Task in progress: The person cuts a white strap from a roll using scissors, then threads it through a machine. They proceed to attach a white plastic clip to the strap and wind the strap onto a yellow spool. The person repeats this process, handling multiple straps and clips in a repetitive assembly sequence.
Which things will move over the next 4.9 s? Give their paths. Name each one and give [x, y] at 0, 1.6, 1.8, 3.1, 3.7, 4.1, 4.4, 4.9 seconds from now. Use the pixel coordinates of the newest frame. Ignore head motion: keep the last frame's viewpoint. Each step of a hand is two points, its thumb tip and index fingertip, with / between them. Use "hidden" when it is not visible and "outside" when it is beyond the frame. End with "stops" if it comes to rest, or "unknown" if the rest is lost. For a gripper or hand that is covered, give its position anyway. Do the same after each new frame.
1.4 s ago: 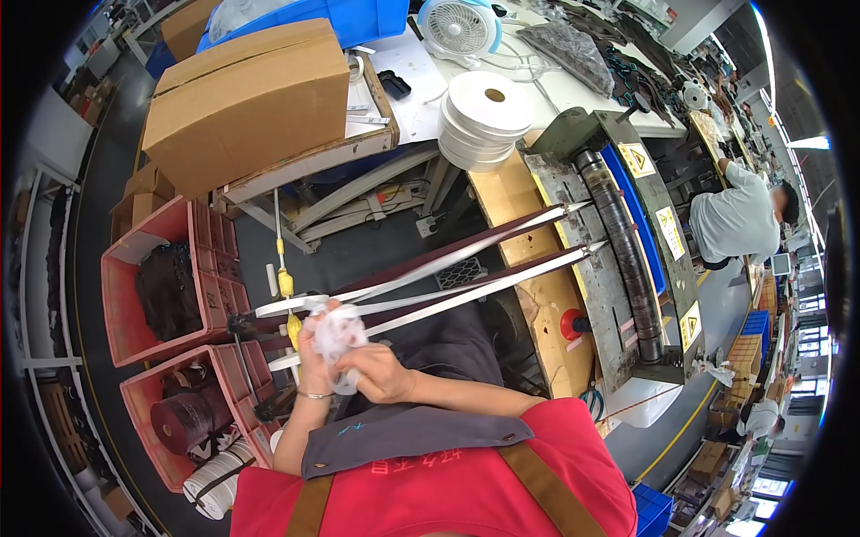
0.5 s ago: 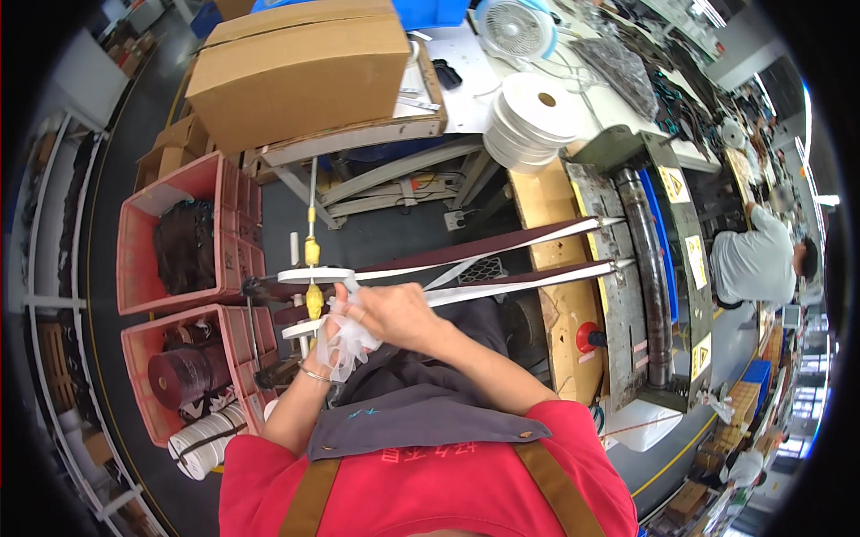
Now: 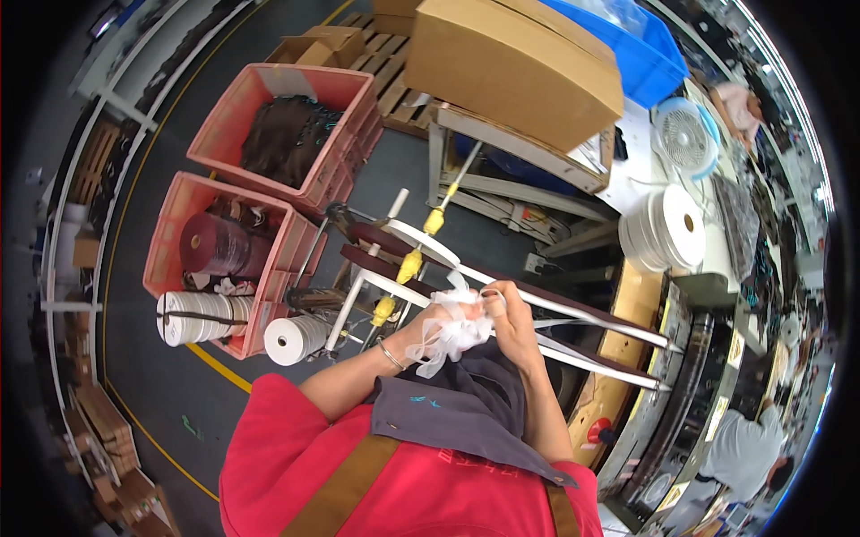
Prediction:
bunch of white tape backing strips: [453, 326] [422, 305] [473, 318] [427, 314] [454, 298] [434, 241] [458, 316] [470, 268]
left hand: [473, 309]/[480, 307] [425, 302]/[435, 292] [479, 299]/[503, 322] [437, 278]/[437, 272] [462, 270]/[458, 260] [447, 217]/[452, 198] [478, 293]/[488, 304] [476, 267]/[479, 260]
right hand: [488, 297]/[487, 293] [456, 286]/[461, 271] [444, 323]/[440, 305] [457, 284]/[458, 268] [485, 347]/[487, 326] [475, 318]/[482, 317] [493, 296]/[496, 293] [486, 318]/[498, 324]

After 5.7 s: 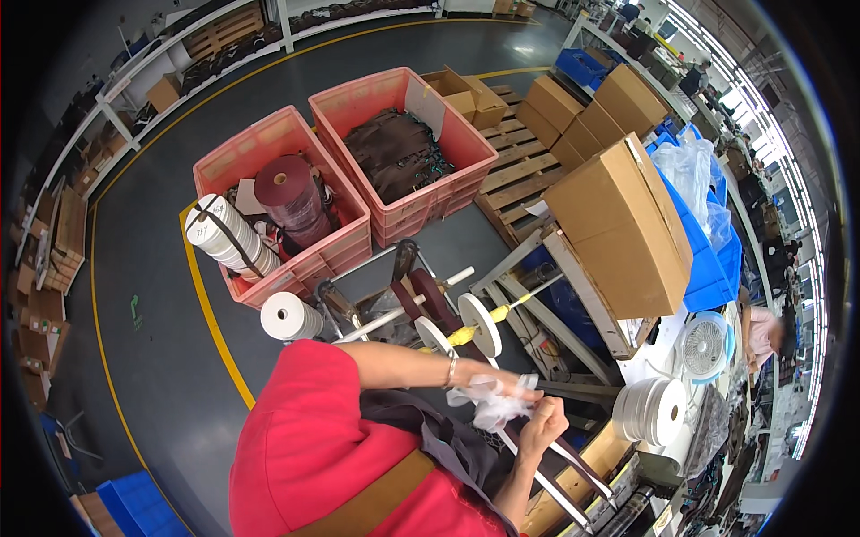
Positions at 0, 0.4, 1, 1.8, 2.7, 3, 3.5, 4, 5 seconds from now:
bunch of white tape backing strips: [497, 400] [482, 368] [491, 381] [490, 383] [487, 360] [478, 372] [506, 347] [479, 352] [437, 272]
maroon strap: [551, 481] [551, 481] [551, 481] [551, 481] [551, 481] [551, 481] [551, 481] [551, 481] [514, 469]
left hand: [538, 405]/[521, 412] [502, 360]/[513, 367] [522, 374]/[507, 385] [515, 379]/[502, 388] [522, 360]/[511, 365] [483, 365]/[477, 374] [525, 340]/[523, 345] [491, 355]/[483, 360] [455, 277]/[459, 267]
right hand: [547, 396]/[535, 406] [508, 391]/[518, 388] [510, 385]/[516, 394] [530, 378]/[528, 383] [508, 373]/[512, 378] [511, 374]/[512, 381] [491, 374]/[495, 381] [601, 484]/[609, 485] outside

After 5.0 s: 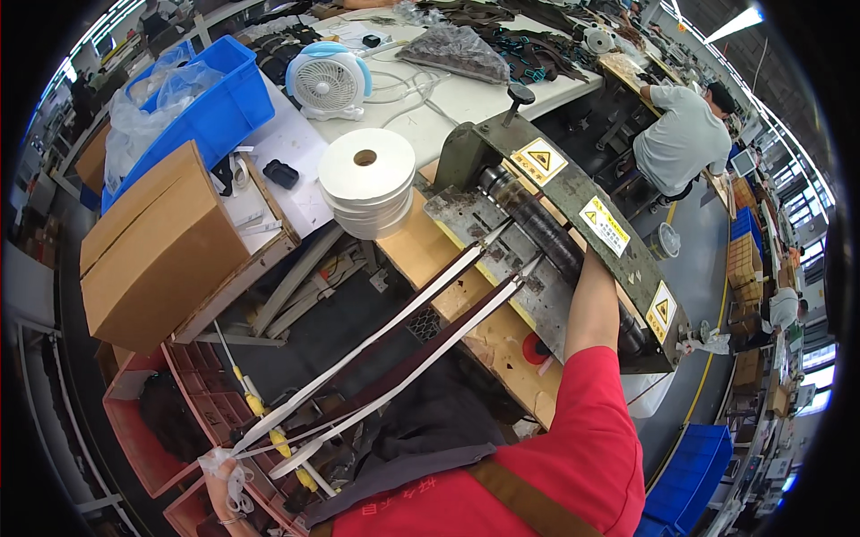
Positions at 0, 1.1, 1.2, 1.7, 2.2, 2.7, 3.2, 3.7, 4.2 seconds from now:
bunch of white tape backing strips: [228, 478] [232, 445] [234, 448] [302, 409] [417, 344] [406, 360] stops
maroon strap: [450, 328] [527, 269] [524, 269] [499, 279] [493, 284] [477, 300] [478, 301] [478, 304] [474, 291]
left hand: [228, 462]/[221, 454] [230, 430]/[229, 427] [235, 429]/[233, 426] [318, 405]/[313, 389] [444, 342]/[435, 337] [434, 357]/[428, 339] [431, 357]/[429, 343] [437, 366]/[430, 351] [420, 344]/[420, 328]
right hand: [590, 206]/[595, 203] [482, 319]/[485, 299] [475, 327]/[479, 306] [451, 354]/[455, 332] [446, 363]/[450, 347] [492, 333]/[471, 331] [494, 335]/[478, 334] [490, 338]/[478, 337] [499, 332]/[481, 332]

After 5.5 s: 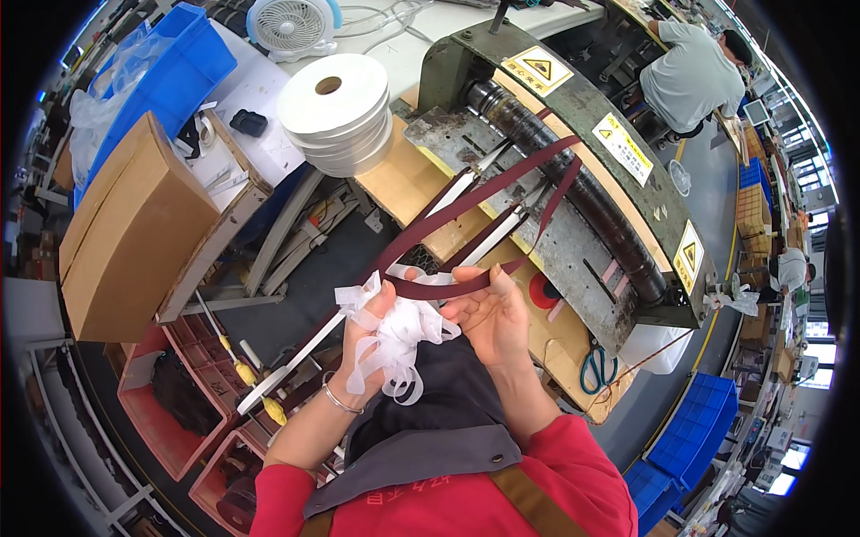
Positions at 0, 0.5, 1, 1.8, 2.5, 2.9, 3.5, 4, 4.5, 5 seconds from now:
bunch of white tape backing strips: [398, 330] [391, 336] [343, 338] [325, 351] [415, 289] [411, 295] [418, 304] [258, 352] [224, 425] [190, 464]
maroon strap: [450, 215] [533, 229] [552, 137] [458, 247] stops
maroon strap: [430, 204] [430, 204] [430, 204] [416, 225] [475, 183] [463, 191] [464, 194] [410, 233] stops
left hand: [382, 284]/[408, 273] [391, 308]/[411, 297] [351, 320]/[354, 303] [348, 345]/[349, 330] [443, 260]/[435, 266] [427, 264]/[425, 250] [436, 280]/[439, 256] [232, 331]/[236, 307] [228, 429]/[218, 393] [176, 452]/[171, 445]
right hand: [502, 268]/[456, 271] [574, 218]/[556, 218] [558, 145]/[567, 132] [539, 107]/[546, 99] [458, 271]/[466, 257] [505, 235]/[487, 229] [538, 226]/[505, 199] [618, 200]/[597, 175] unknown

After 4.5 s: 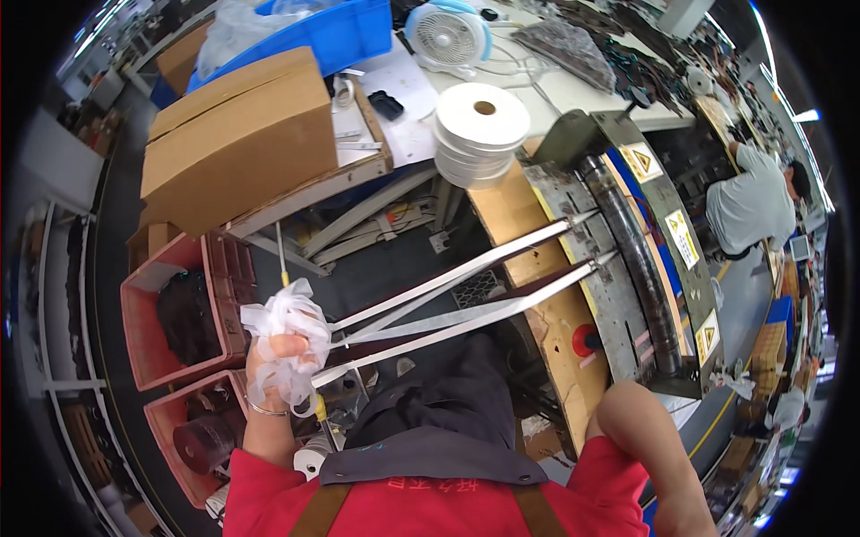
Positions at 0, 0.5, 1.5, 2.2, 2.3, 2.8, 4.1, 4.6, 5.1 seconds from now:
bunch of white tape backing strips: [289, 338] [187, 374] [387, 390] [250, 392] [242, 390] [317, 397] [269, 401] [333, 420] [259, 405]
left hand: [294, 342]/[298, 307] [180, 356]/[177, 348] [364, 380]/[388, 370] [221, 378]/[224, 357] [210, 376]/[213, 356] [296, 342]/[331, 344] [240, 377]/[253, 363] [330, 382]/[350, 382] [222, 385]/[245, 373]

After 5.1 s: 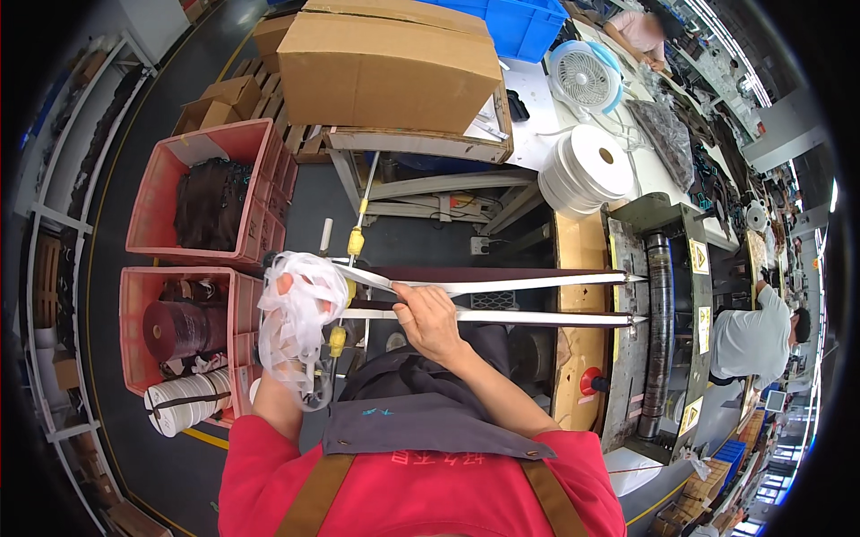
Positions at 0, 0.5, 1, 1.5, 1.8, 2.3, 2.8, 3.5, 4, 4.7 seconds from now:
bunch of white tape backing strips: [301, 311] [293, 263] [373, 352] [345, 283] [387, 361] [327, 325] [362, 314] [333, 322] [303, 283] [366, 312]
left hand: [273, 273]/[305, 272] [302, 245]/[310, 226] [386, 325]/[399, 322] [361, 263]/[366, 253] [420, 334]/[426, 338] [314, 308]/[337, 300] [398, 292]/[393, 301] [311, 294]/[344, 285] [279, 242]/[308, 238] [402, 297]/[393, 308]
right hand: [397, 305]/[399, 287] [385, 324]/[386, 318] [412, 310]/[409, 307] [406, 329]/[410, 325] [413, 314]/[421, 319] [411, 321]/[412, 311] [381, 342]/[399, 340] [404, 318]/[407, 298] [411, 306]/[414, 285] [407, 302]/[413, 301]

